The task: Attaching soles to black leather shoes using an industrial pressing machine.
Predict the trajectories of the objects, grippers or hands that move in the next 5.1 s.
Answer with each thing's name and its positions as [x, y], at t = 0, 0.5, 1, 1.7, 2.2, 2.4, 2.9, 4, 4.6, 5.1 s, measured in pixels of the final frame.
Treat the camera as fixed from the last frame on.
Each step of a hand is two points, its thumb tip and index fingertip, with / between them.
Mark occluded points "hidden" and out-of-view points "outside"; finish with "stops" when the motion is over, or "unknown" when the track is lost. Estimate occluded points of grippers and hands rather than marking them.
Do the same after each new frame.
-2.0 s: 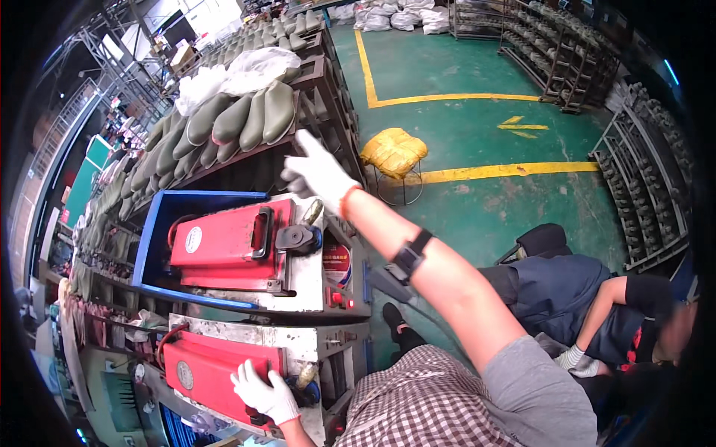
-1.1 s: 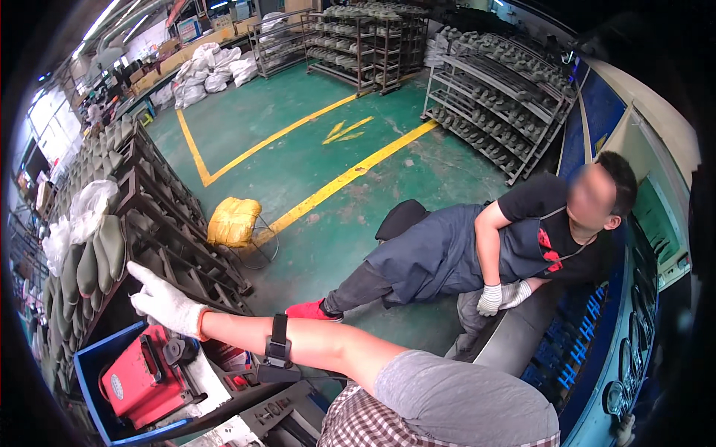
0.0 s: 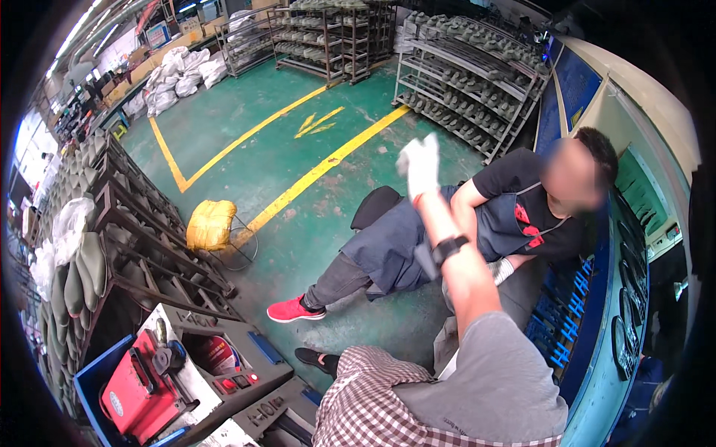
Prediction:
right hand: [409, 146]/[409, 149] [348, 316]/[345, 313] [383, 329]/[387, 332] [370, 333]/[371, 332] [364, 338]/[365, 337] [363, 339]/[364, 337] [364, 338]/[367, 338] [362, 338]/[363, 336] [279, 379]/[274, 372] outside

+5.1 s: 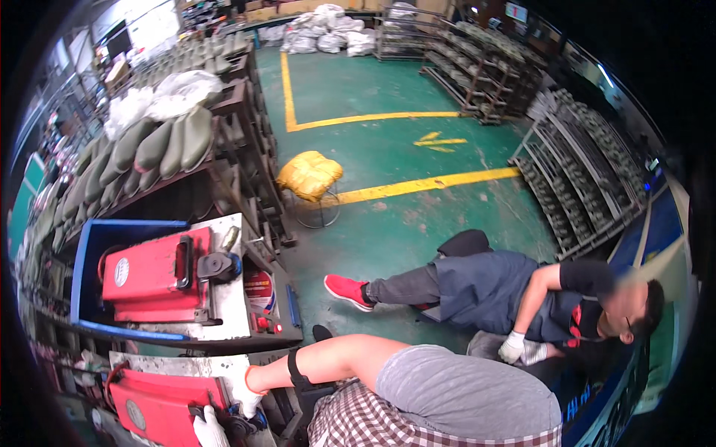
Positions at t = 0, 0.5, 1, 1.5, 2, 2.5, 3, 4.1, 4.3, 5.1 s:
red press lid: [166, 408] [172, 407] [172, 405] [156, 409] [110, 401] [123, 410] stops
press latch with taped handle: [243, 420] [252, 419] [256, 420] [266, 429] [263, 418] stops
black leather shoe: hidden hidden hidden hidden [176, 410] [190, 424] outside outside hidden hidden
left hand: [207, 403]/[209, 409] [217, 398]/[216, 405] [216, 399]/[217, 408] [178, 426]/[163, 424] unknown
right hand: [254, 415]/[247, 401] [263, 423]/[276, 418] [286, 438]/[309, 426] [258, 432]/[268, 423] [204, 424]/[176, 409] [189, 402]/[191, 408] outside [241, 423]/[234, 422] [241, 424]/[235, 423] outside

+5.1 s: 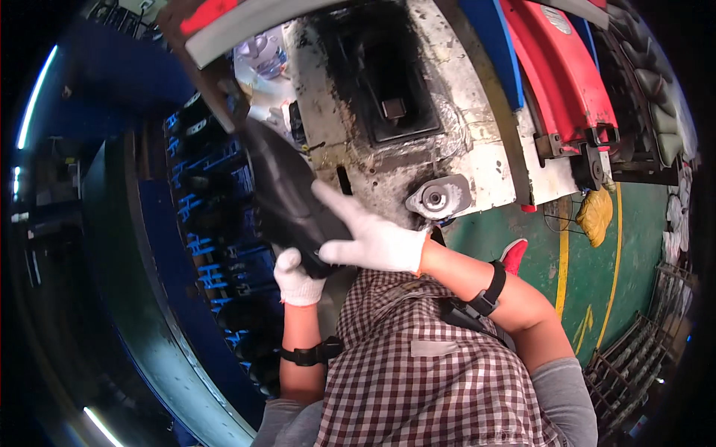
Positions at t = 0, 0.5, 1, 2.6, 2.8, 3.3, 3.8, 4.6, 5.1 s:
red press lid: [263, 16] [263, 16] outside [407, 66] [392, 45] stops
red press lid with blue guard: [565, 78] [565, 78] [565, 78] [565, 78] [565, 78] [575, 63] hidden outside outside
black leather shoe: [289, 199] [387, 67] [389, 69] hidden hidden hidden hidden hidden hidden
black leather lace-up shoe: hidden hidden hidden hidden hidden hidden [556, 65] [519, 134] [472, 165]
left hand: [292, 251]/[300, 209] [174, 169]/[123, 135] unknown
right hand: [331, 250]/[328, 184] [381, 100]/[392, 64] [384, 105]/[403, 69] [596, 164]/[600, 163] [594, 164]/[594, 172] [589, 183]/[594, 173] [550, 85]/[561, 70] [549, 166]/[512, 156] [504, 187]/[468, 198]

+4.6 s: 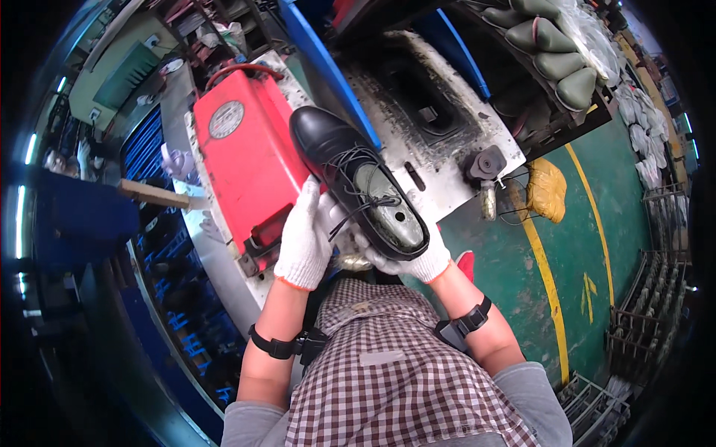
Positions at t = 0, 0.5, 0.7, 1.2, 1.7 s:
black leather lace-up shoe: [358, 184] [299, 237] [284, 250] [255, 281] [239, 296]
left hand: [307, 179]/[326, 169] [234, 251]/[263, 224] [220, 265]/[250, 238] [206, 312]/[234, 283] [236, 317]/[234, 298]
right hand: [414, 193]/[368, 203] [346, 240]/[304, 263] [327, 248]/[289, 270] [297, 265]/[275, 271] [274, 299]/[264, 277]

